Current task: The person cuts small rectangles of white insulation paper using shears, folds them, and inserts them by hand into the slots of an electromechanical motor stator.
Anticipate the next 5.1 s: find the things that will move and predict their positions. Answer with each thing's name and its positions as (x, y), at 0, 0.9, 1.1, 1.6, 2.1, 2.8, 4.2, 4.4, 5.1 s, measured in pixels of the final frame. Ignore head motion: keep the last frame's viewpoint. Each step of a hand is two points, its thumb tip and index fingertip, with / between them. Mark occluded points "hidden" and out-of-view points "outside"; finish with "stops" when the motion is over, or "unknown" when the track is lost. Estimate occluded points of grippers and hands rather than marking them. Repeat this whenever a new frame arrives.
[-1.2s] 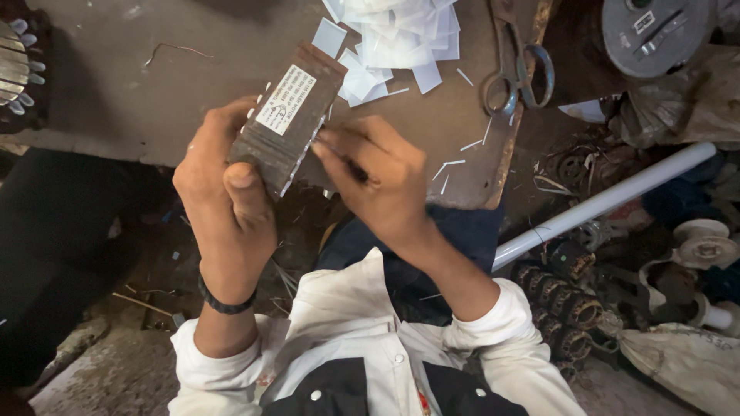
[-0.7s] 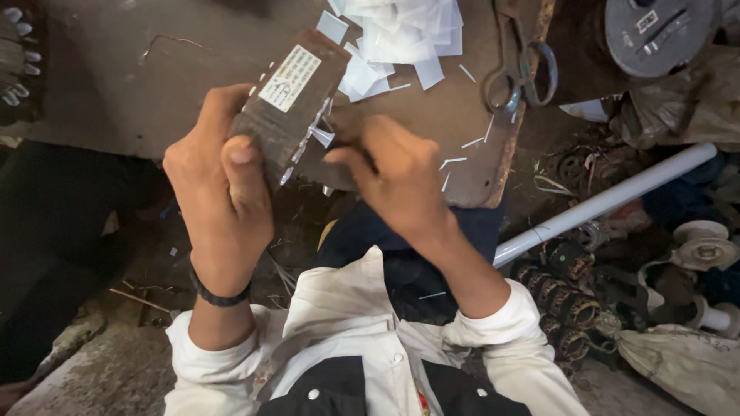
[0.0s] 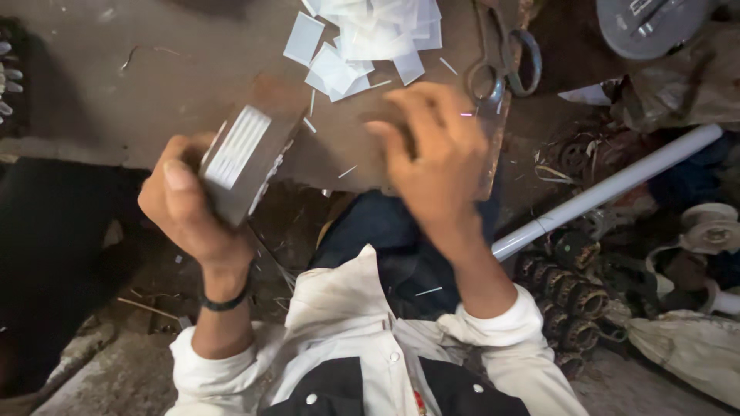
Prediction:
brown metal motor stator with white label: (251, 156) (258, 145) (258, 145) (258, 145) (258, 145) (250, 147) (267, 106) (277, 103) (241, 159)
white insulation paper rectangle: (408, 66) (409, 154) (400, 211) (417, 211) (393, 222) (358, 192) (307, 141) (300, 133) hidden
left hand: (185, 175)/(205, 141) (317, 270)/(293, 246) (391, 219)/(389, 206) (403, 222)/(400, 206) (378, 227)/(382, 225) (192, 217)/(208, 155) (233, 103)/(241, 87) (240, 96)/(246, 82) (180, 172)/(225, 171)
right hand: (370, 124)/(391, 98) (434, 154)/(439, 153) (419, 205)/(422, 199) (440, 193)/(442, 197) (419, 220)/(403, 210) (371, 190)/(378, 180) (317, 147)/(337, 135) (311, 130)/(339, 115) (371, 160)/(374, 127)

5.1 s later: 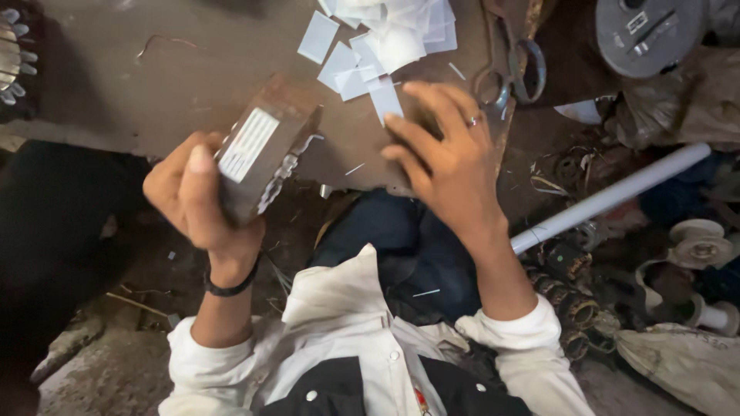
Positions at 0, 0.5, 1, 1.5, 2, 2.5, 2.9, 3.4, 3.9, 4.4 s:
brown metal motor stator with white label: (264, 150) (277, 130) (273, 124) (273, 124) (273, 124) (263, 127) (280, 105) (285, 91) (279, 94) (284, 101)
white insulation paper rectangle: (385, 101) (396, 190) (417, 229) (412, 221) (401, 202) (376, 184) (326, 137) (313, 118) (315, 127) (306, 122)
left hand: (203, 160)/(243, 162) (215, 159)/(248, 138) (408, 240)/(399, 210) (394, 222)/(396, 218) (348, 222)/(339, 207) (250, 186)/(248, 153) (276, 97)/(237, 145) (285, 72)/(240, 125) (272, 67)/(235, 128) (269, 71)/(226, 135)
right hand: (386, 156)/(391, 124) (399, 206)/(411, 201) (447, 207)/(453, 208) (438, 217)/(428, 206) (423, 198)/(415, 190) (390, 183)/(391, 174) (341, 143)/(342, 132) (326, 126)/(331, 111) (322, 142)/(327, 119) (330, 115)/(353, 91)

